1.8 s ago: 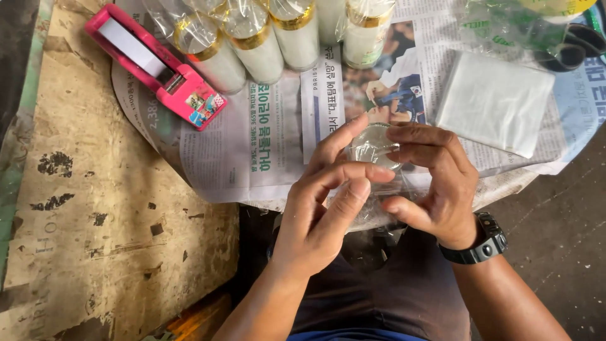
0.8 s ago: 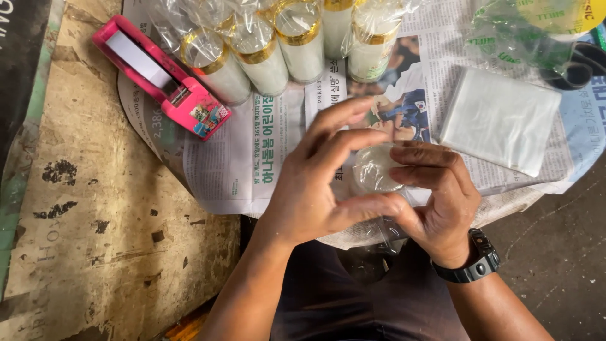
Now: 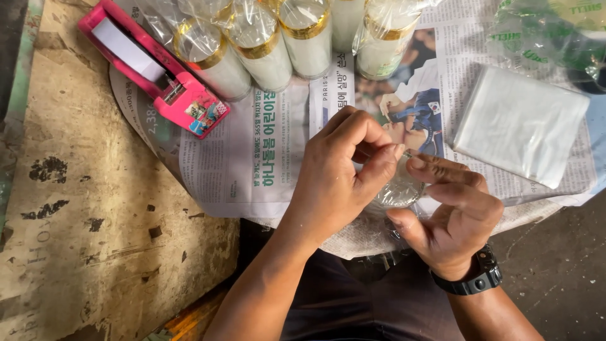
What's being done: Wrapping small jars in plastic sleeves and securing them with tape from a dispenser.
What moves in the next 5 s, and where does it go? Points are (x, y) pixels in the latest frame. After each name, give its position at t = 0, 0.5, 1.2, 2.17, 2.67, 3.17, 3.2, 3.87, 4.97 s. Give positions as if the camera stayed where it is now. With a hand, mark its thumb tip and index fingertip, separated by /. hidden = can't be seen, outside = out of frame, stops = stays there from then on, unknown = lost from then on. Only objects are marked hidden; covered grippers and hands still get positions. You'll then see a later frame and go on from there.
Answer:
wrapped white jar with gold rim: (394, 185) (389, 178) (391, 191) (364, 41) hidden hidden hidden (360, 59) (360, 59)
white jar with gold rim: hidden hidden hidden hidden hidden outside outside (424, 104) (421, 102)
left hand: (398, 147)/(378, 154) (399, 217)/(387, 158) (403, 244)/(363, 169) (362, 81)/(392, 15) unknown
right hand: (394, 215)/(422, 179) (398, 210)/(407, 172) (382, 178)/(396, 125) (453, 175)/(470, 135) (461, 164)/(484, 122) (463, 161)/(485, 117) (462, 162)/(484, 117) (536, 147)/(557, 120) unknown

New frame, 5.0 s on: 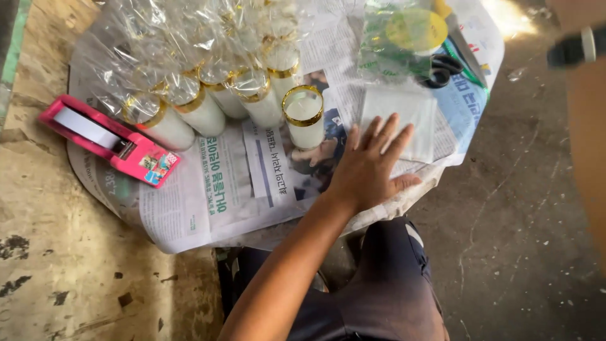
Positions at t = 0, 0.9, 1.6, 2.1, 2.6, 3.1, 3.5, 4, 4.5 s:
white jar with gold rim: (304, 117) (304, 117) (307, 121) (288, 168) (362, 263) (350, 226) (344, 203) (348, 156) (337, 165)
clear plastic sleeve: hidden (386, 182) (440, 155) (413, 186) (366, 186) (347, 178) (345, 168) (368, 132) (402, 128)
left hand: (421, 179)/(407, 128) (345, 183)/(326, 182) (326, 145)/(319, 136) (295, 195)/(275, 145) (334, 285)/(334, 194) (346, 248)/(345, 213) (316, 192)/(338, 195) (323, 131)/(322, 142) (390, 166)/(373, 149)

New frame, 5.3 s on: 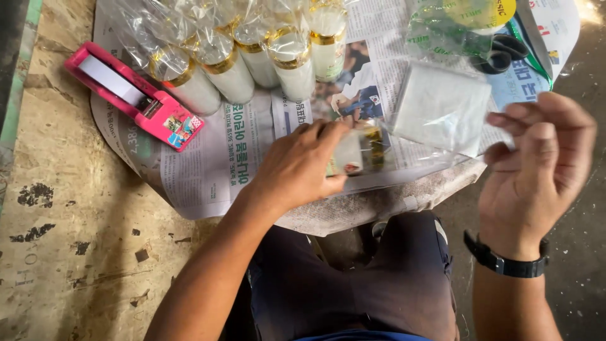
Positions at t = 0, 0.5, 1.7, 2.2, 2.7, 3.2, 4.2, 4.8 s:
white jar with gold rim: (352, 152) (348, 150) (336, 157) (338, 163) stops
clear plastic sleeve: (431, 128) (360, 149) (341, 160) (344, 166) (346, 167) (342, 168) (337, 159) (338, 159)
left hand: (342, 179)/(344, 128) (344, 180)/(337, 122) (310, 156)/(306, 155) (320, 173)/(309, 164) (310, 178)/(299, 178) (298, 167)/(294, 175) (162, 122)/(142, 114) (98, 90)/(120, 109)
right hand: (534, 122)/(532, 103) (500, 120)/(514, 109) (374, 153)/(381, 142) (370, 163)/(378, 164) (381, 176)/(387, 173) (388, 163)/(373, 144) (381, 170)/(378, 149) (379, 168)/(379, 148)

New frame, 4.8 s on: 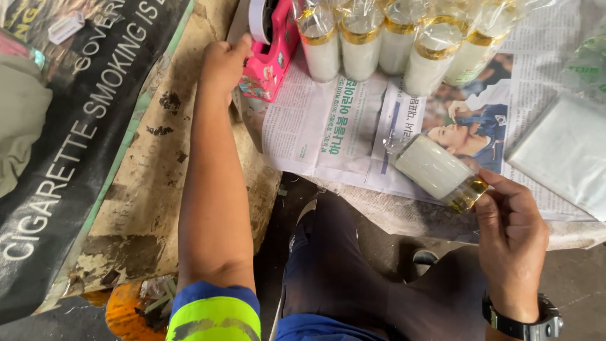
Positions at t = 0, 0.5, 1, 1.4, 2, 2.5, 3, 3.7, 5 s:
white jar with gold rim: (439, 172) (441, 173) (437, 176) (444, 173) (448, 177) (459, 181) (456, 182) (451, 181) (435, 182)
clear plastic sleeve: (435, 170) (437, 171) (433, 173) (438, 170) (442, 174) (458, 180) (456, 183) (450, 181) (430, 180)
left hand: (245, 33)/(253, 54) (220, 62)/(222, 47) (220, 92)/(224, 90) (438, 210)/(465, 207) (478, 212)/(483, 189) (487, 196)/(477, 153) (484, 174)/(480, 161) (464, 227)/(471, 152) (223, 66)/(235, 69)
right hand: (483, 195)/(490, 174) (486, 195)/(490, 176) (488, 201)/(487, 178) (487, 198)/(489, 178) (485, 200)/(482, 184) (488, 198)/(486, 181) (490, 197)/(486, 177) (491, 196)/(487, 169) (481, 202)/(477, 177)

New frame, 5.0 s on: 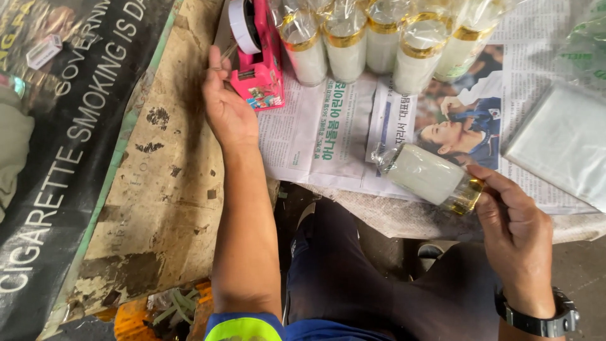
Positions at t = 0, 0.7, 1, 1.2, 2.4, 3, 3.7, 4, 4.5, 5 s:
white jar with gold rim: (434, 178) (427, 180) (432, 177) (435, 177) (436, 179) (434, 189) (441, 185) (463, 165) (481, 151) (469, 154)
clear plastic sleeve: (429, 176) (422, 178) (428, 175) (431, 175) (434, 178) (432, 187) (441, 185) (463, 172) (479, 158) (463, 166)
left hand: (211, 76)/(223, 78) (224, 105)/(231, 102) (308, 144)/(335, 159) (379, 143)/(402, 161) (421, 147)/(420, 144) (416, 133)/(416, 127) (413, 204)/(435, 147) (424, 164)/(509, 127) (477, 159)/(470, 150) (469, 145)/(452, 147)
right hand: (483, 196)/(477, 171) (477, 194)/(471, 170) (481, 192)/(476, 168) (482, 191)/(479, 167) (483, 196)/(478, 172) (481, 203)/(476, 180) (487, 208)/(477, 183) (497, 192)/(516, 137) (460, 173)/(492, 102) (459, 181)/(478, 135)

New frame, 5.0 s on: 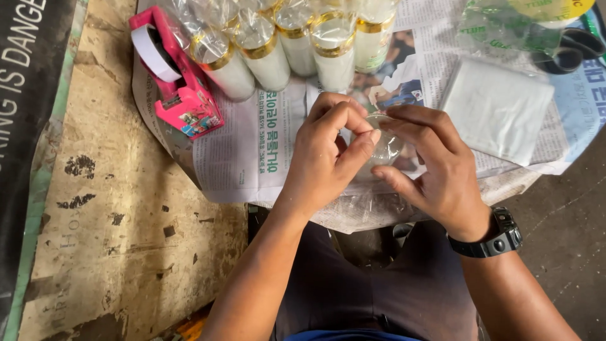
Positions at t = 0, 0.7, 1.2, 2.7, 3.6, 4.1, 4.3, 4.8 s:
white jar with gold rim: (379, 144) (356, 152) (357, 152) (353, 151) (363, 145) (362, 144) (359, 150) (364, 147)
clear plastic sleeve: (377, 156) (357, 165) (358, 162) (352, 161) (363, 152) (362, 150) (359, 156) (365, 154)
left hand: (377, 135)/(363, 139) (318, 142)/(314, 137) (150, 87)/(169, 111) (223, 153)/(235, 152) (355, 161)/(374, 142) (376, 147)/(366, 130) (377, 149)/(367, 130) (370, 128)/(362, 125)
right hand: (375, 171)/(384, 124) (359, 175)/(376, 147) (354, 169)/(374, 149) (355, 174)/(374, 146) (369, 170)/(385, 150) (372, 167)/(381, 144) (371, 166)/(381, 147) (368, 175)/(400, 142)

